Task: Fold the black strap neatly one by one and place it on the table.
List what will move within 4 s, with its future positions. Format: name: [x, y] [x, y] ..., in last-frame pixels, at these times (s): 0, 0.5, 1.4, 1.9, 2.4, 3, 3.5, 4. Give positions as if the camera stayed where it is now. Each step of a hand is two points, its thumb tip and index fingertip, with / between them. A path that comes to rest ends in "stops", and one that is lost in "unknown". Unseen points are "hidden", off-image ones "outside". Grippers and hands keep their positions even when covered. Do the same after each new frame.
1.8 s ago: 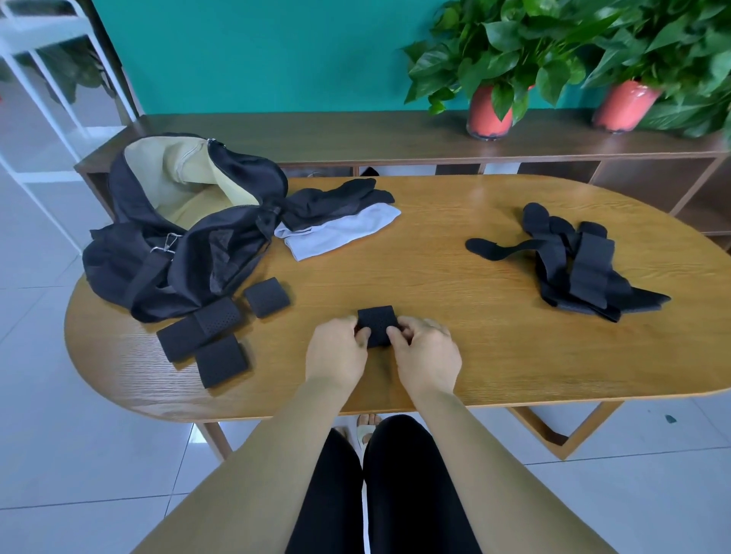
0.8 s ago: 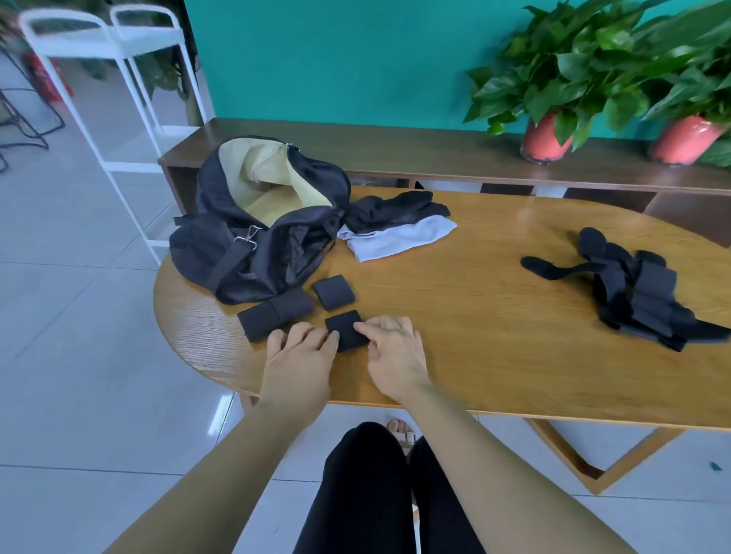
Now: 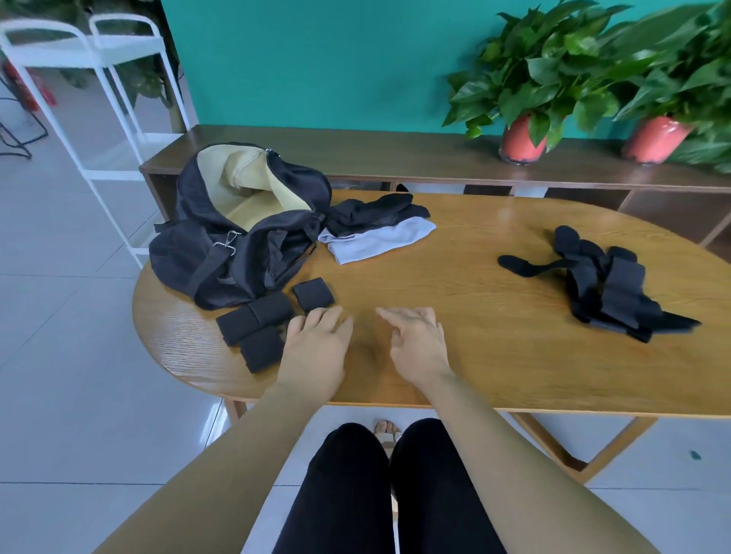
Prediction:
black strap: [573, 268] [573, 268] [575, 271] [533, 299] [519, 293] [484, 318] [460, 330] [452, 323]
left hand: [326, 358]/[347, 318] [474, 321]/[502, 297] [568, 296]/[587, 267] [527, 290]/[538, 288] [552, 324]/[552, 296] [505, 339]/[492, 353] [450, 366]/[457, 362] [451, 373]/[455, 356]
right hand: [404, 331]/[379, 302] [554, 316]/[541, 292] [606, 329]/[608, 317] [608, 333]/[604, 327] [580, 333]/[574, 318] [584, 323]/[569, 296] [497, 348]/[476, 329] [458, 338]/[443, 319]

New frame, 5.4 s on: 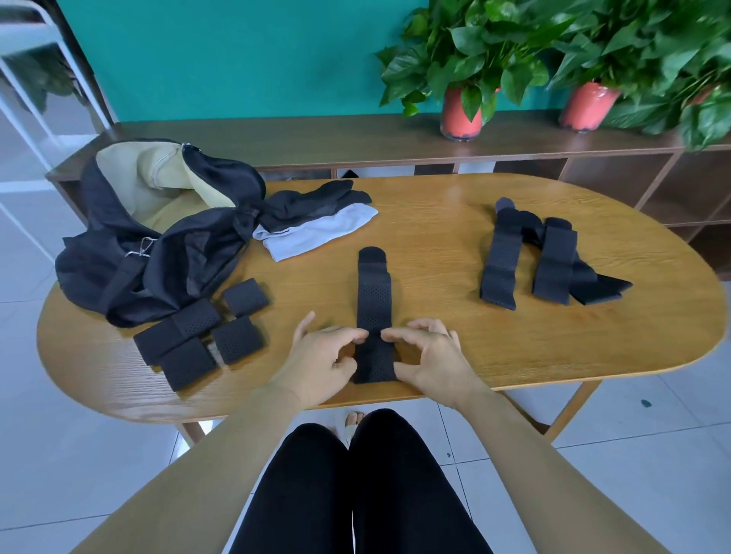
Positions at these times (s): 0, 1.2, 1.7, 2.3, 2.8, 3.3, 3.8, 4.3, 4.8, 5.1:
black strap: [375, 318] [381, 298] [384, 301] [379, 304] [378, 300] [378, 299] [376, 318] [369, 314] stops
left hand: [348, 352]/[371, 328] [365, 327]/[369, 311] [377, 341]/[379, 311] [366, 335]/[371, 327] [368, 325]/[358, 340] [370, 332]/[380, 309] [359, 349]/[377, 330] [362, 329]/[360, 330] [360, 327]/[353, 297] [357, 332]/[368, 314]
right hand: [394, 363]/[379, 332] [383, 317]/[396, 296] [388, 324]/[398, 301] [397, 333]/[396, 324] [399, 322]/[399, 320] [396, 323]/[402, 305] [396, 360]/[386, 336] [392, 330]/[391, 322] [389, 324]/[395, 310] [384, 338]/[386, 317]

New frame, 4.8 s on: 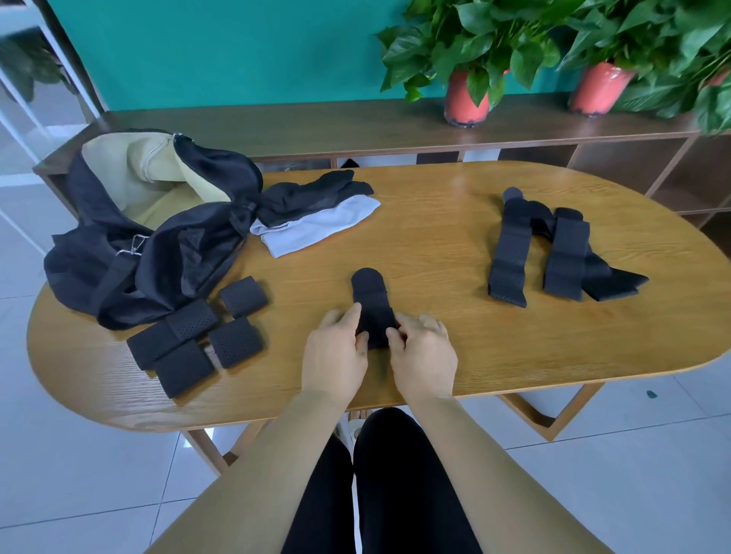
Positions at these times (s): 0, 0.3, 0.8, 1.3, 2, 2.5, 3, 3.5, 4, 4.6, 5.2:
black strap: [373, 310] [373, 308] [372, 319] [372, 326] [366, 322] [369, 321] [371, 320] [368, 324] [317, 311] [211, 302] [157, 328]
left hand: [363, 328]/[356, 296] [361, 333]/[372, 313] [369, 349]/[375, 320] [357, 343]/[361, 325] [352, 325]/[349, 327] [350, 322]/[349, 323] [357, 328]/[371, 314] [344, 327]/[355, 320] [284, 331]/[307, 312] [172, 336]/[197, 320] [132, 366]/[143, 332]
right hand: [394, 323]/[400, 309] [389, 338]/[391, 316] [393, 349]/[389, 324] [386, 343]/[381, 326] [380, 318]/[386, 325] [380, 313]/[389, 312] [389, 349]/[383, 347] [390, 321]/[384, 306] [341, 311]/[339, 293] [238, 299]/[231, 279] [185, 326]/[165, 311]

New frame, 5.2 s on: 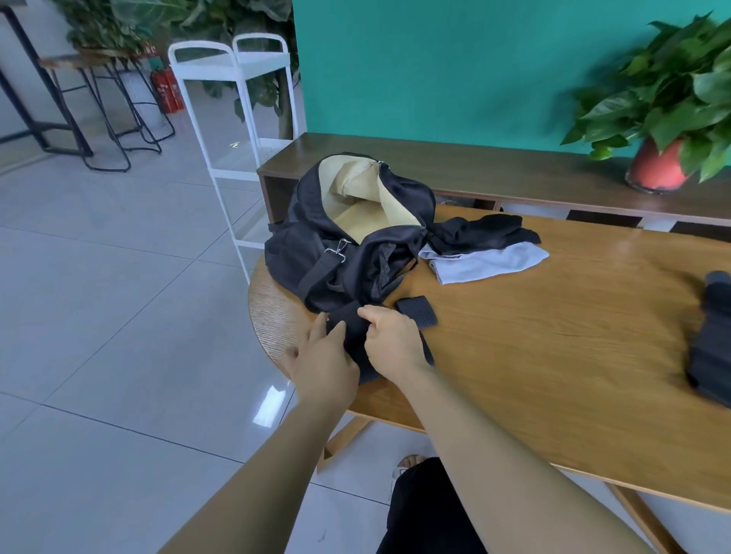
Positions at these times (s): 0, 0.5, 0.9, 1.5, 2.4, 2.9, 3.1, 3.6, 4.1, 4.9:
black strap: [713, 343] [713, 343] [713, 343] [663, 347] [597, 351] [553, 359] [543, 360] [547, 358] [551, 352] [527, 347]
left hand: [334, 348]/[342, 322] [429, 347]/[436, 311] [568, 367]/[590, 335] [609, 375]/[629, 354] [606, 402]/[615, 403] [571, 427]/[580, 433] [554, 424]/[557, 433] [527, 391]/[561, 389] [531, 416]/[551, 373] [542, 377]/[528, 355]
right hand: [375, 327]/[358, 309] [462, 331]/[440, 320] [646, 354]/[624, 322] [695, 409]/[667, 386] [634, 400]/[599, 392] [595, 364]/[563, 335] [573, 356]/[556, 347] [601, 350]/[569, 325] [612, 444]/[583, 388] [577, 385]/[575, 381]

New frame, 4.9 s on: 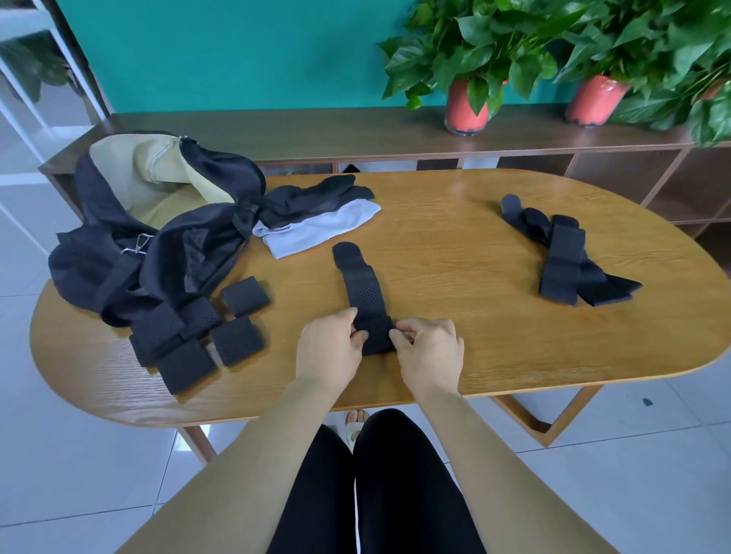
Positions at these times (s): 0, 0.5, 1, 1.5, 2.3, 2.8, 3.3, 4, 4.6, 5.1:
black strap: [365, 299] [365, 297] [363, 306] [358, 299] [359, 302] [359, 310] [357, 306] [354, 303] [354, 325] [354, 335]
left hand: [366, 325]/[355, 308] [363, 338]/[375, 315] [356, 344]/[368, 326] [349, 329]/[338, 350] [359, 348]/[364, 315] [353, 337]/[357, 319] [347, 321]/[342, 335] [344, 318]/[342, 304] [347, 353]/[358, 323] [352, 358]/[361, 343]
right hand: [396, 324]/[398, 320] [393, 325]/[394, 324] [383, 352]/[380, 342] [384, 322]/[382, 329] [386, 336]/[379, 318] [384, 337]/[378, 331] [378, 314]/[377, 318] [376, 313]/[375, 318] [400, 354]/[378, 327] [389, 362]/[367, 336]

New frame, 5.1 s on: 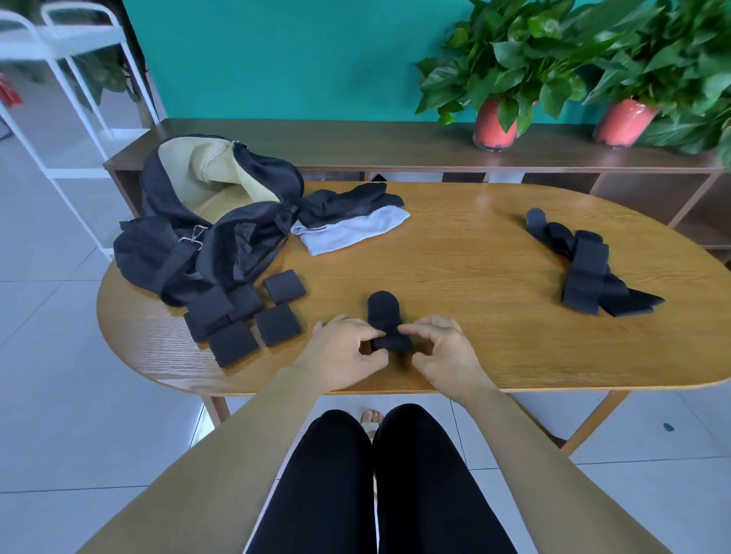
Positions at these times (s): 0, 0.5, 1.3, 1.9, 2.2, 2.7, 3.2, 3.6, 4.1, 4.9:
black strap: [387, 324] [385, 316] [379, 317] [378, 321] [369, 322] [291, 280] [277, 284] [282, 277] [273, 281] [273, 281]
black strap: [586, 273] [586, 273] [586, 273] [586, 273] [586, 273] [586, 273] [586, 273] [586, 273] [586, 273] [552, 278]
left hand: [383, 347]/[391, 335] [370, 314]/[364, 328] [366, 313]/[359, 316] [368, 320]/[367, 308] [357, 326]/[358, 311] [273, 296]/[277, 285] [262, 298]/[264, 285] [271, 296]/[281, 272] [413, 298]/[404, 301] [508, 304]/[505, 291]
right hand: [416, 354]/[397, 329] [397, 314]/[398, 323] [393, 309]/[398, 329] [390, 319]/[388, 308] [386, 322]/[380, 309] [309, 282]/[298, 269] [296, 276]/[286, 268] [317, 274]/[303, 266] [454, 284]/[442, 273] [537, 312]/[520, 306]

